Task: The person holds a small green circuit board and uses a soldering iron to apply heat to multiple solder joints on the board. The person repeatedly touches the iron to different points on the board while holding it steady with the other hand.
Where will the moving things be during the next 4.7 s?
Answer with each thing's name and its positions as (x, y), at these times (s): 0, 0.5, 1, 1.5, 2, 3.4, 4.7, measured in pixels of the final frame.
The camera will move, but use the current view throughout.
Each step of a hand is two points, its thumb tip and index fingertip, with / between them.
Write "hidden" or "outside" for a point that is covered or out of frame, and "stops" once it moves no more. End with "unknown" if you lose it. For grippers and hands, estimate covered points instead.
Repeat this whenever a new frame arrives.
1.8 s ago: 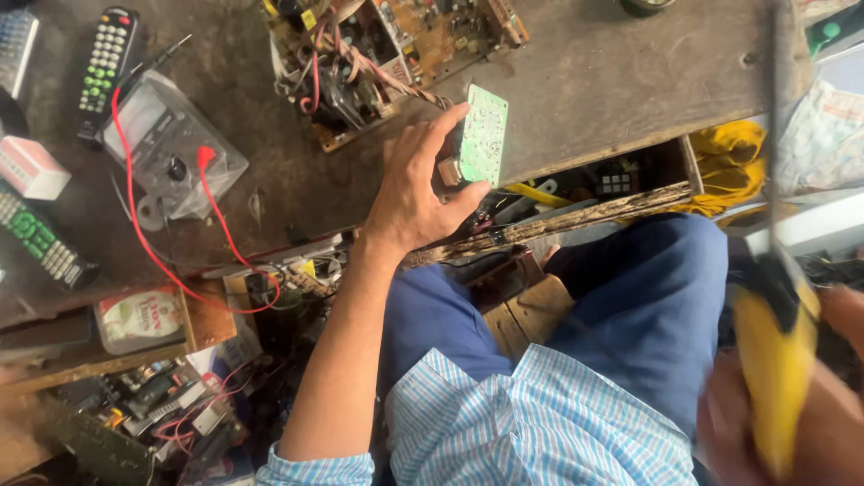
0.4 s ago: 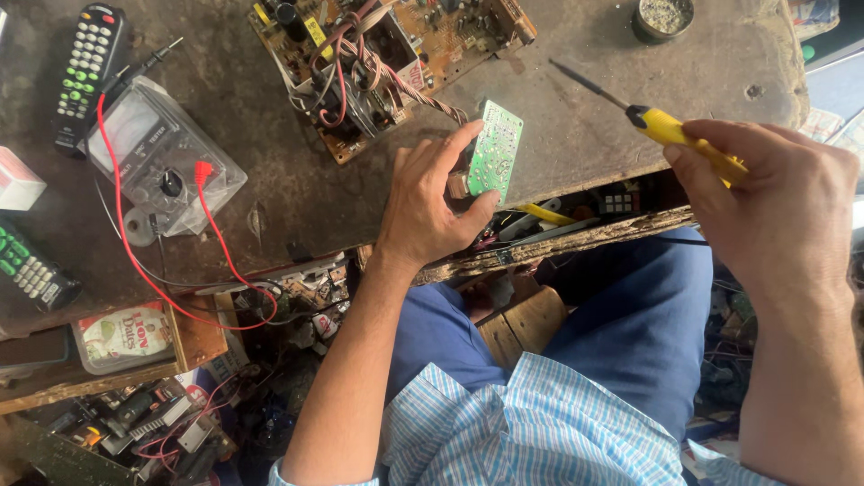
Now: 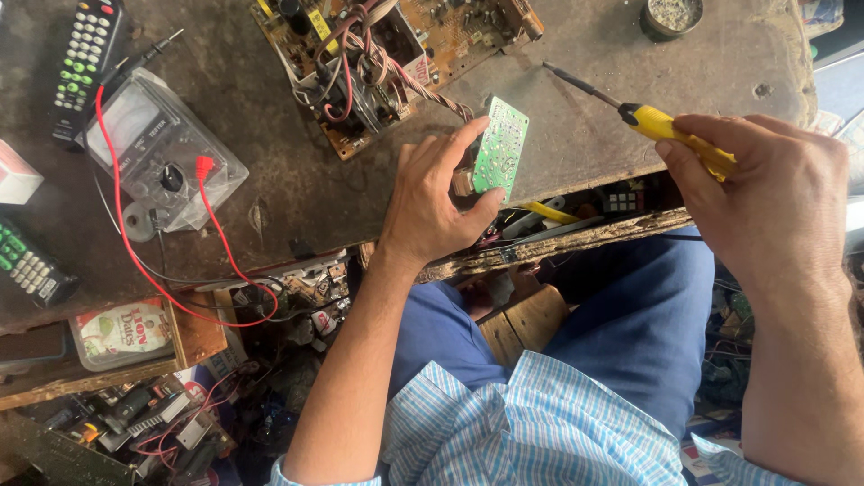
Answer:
yellow-handled soldering iron: (643, 119) (699, 84) (699, 102) (698, 104) (753, 73) (592, 262) (587, 269)
left hand: (496, 193)/(484, 119) (494, 194)/(482, 120) (494, 193)/(482, 118) (494, 193)/(482, 118) (498, 192)/(486, 118) (475, 193)/(497, 132) (474, 197)/(494, 137)
right hand: (666, 145)/(689, 114) (718, 120)/(735, 92) (726, 136)/(740, 109) (724, 138)/(740, 111) (771, 106)/(789, 84) (607, 290)/(613, 263) (599, 296)/(606, 269)

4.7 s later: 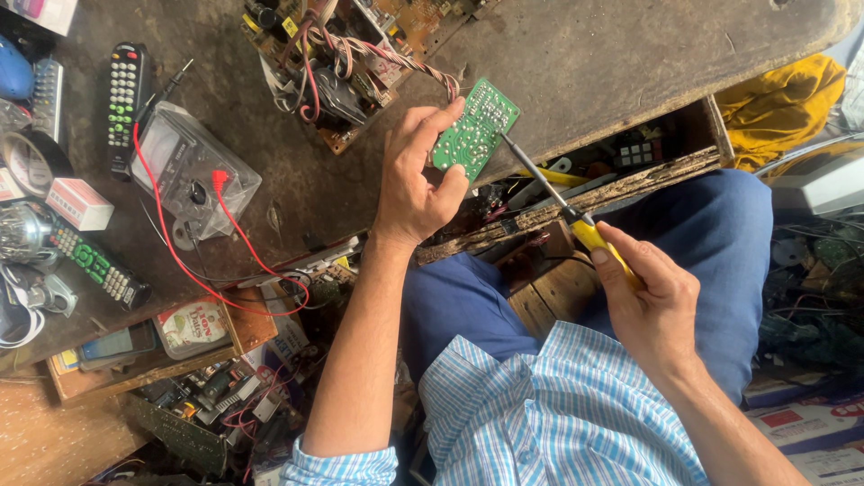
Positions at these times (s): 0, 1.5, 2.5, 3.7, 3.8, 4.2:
yellow-handled soldering iron: (581, 227) outside (583, 232) (588, 231) (580, 232) (577, 234)
left hand: (450, 167)/(460, 105) (474, 166)/(457, 109) stops
right hand: (596, 253)/(601, 225) (823, 1)/(820, 15) (601, 258)/(607, 232) (604, 260)/(611, 232) (599, 261)/(604, 233) (594, 262)/(599, 234)

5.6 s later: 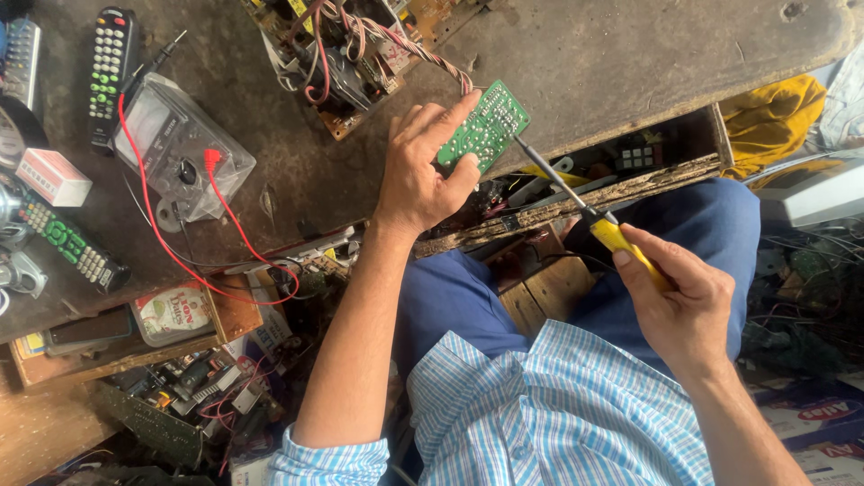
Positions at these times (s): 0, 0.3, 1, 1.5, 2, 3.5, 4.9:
yellow-handled soldering iron: (601, 227) (595, 228) (587, 226) (587, 225) (585, 228) (577, 239) (603, 225)
right hand: (621, 255)/(627, 229) (614, 255)/(621, 229) (608, 257)/(614, 229) (606, 256)/(611, 228) (604, 260)/(607, 233) (594, 269)/(598, 243) (619, 259)/(627, 230)

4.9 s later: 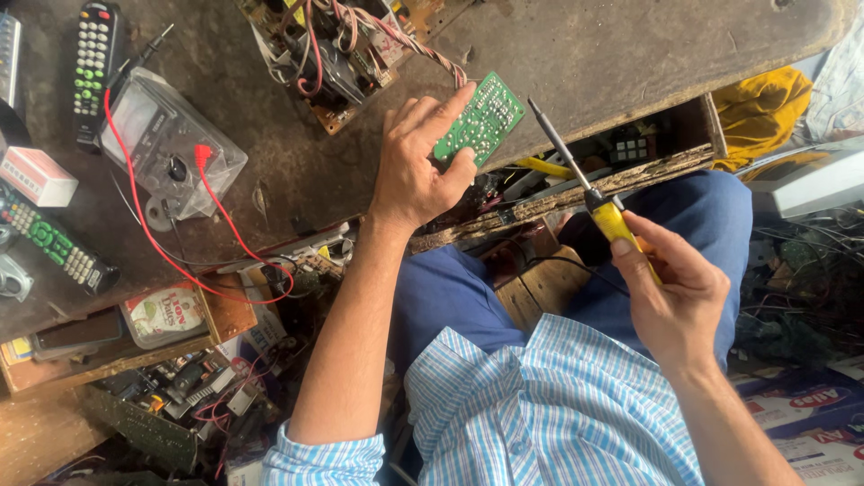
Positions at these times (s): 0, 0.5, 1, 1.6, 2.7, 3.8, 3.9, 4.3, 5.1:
small green circuit board: (481, 121) (479, 120) (477, 121) (477, 121) (463, 126) (479, 106) (478, 105) (472, 111) (471, 111)
yellow-handled soldering iron: (603, 215) (576, 212) (563, 213) (562, 214) (627, 204) (711, 119) (643, 179) (570, 216) (560, 210)
left hand: (465, 155)/(471, 86) (464, 151)/(470, 83) (464, 154)/(469, 85) (462, 152)/(468, 83) (454, 155)/(453, 88) (468, 138)/(468, 67) (466, 140)/(466, 68) (464, 146)/(459, 69) (462, 146)/(457, 72)
right hand: (620, 248)/(628, 219) (594, 243)/(600, 215) (584, 245)/(584, 218) (582, 247)/(582, 218) (637, 243)/(645, 213) (737, 159)/(754, 125) (668, 210)/(680, 180) (593, 246)/(598, 218) (583, 238)/(580, 212)

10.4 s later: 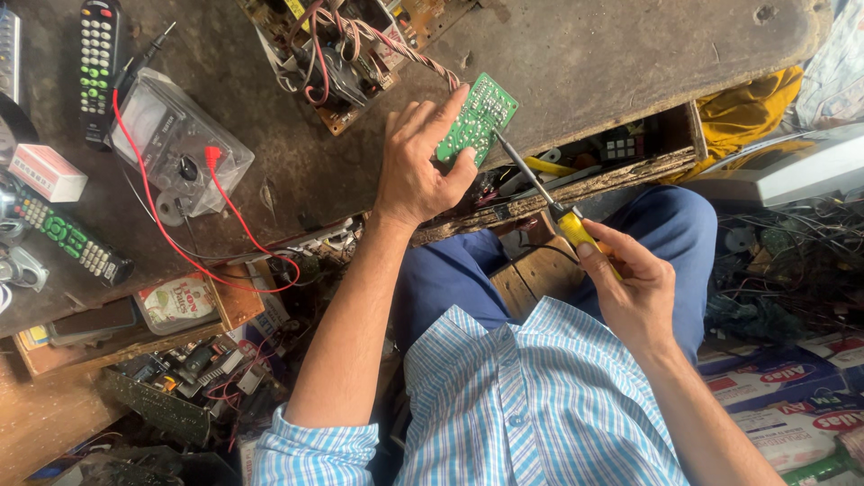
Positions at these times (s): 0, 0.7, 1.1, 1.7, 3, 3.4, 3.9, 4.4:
yellow-handled soldering iron: (566, 221) (579, 217) (567, 218) (609, 212) (576, 216) (602, 223) (577, 242) (582, 235)
left hand: (467, 156)/(462, 86) (469, 154)/(463, 84) (468, 154)/(464, 82) (468, 154)/(467, 86) (467, 154)/(468, 85) (450, 139)/(465, 89) stops
right hand: (584, 251)/(586, 226) (596, 247)/(599, 222) (584, 247)/(584, 222) (623, 245)/(629, 219) (595, 248)/(598, 222) (612, 259)/(623, 230) (593, 270)/(604, 241) (595, 269)/(608, 239)

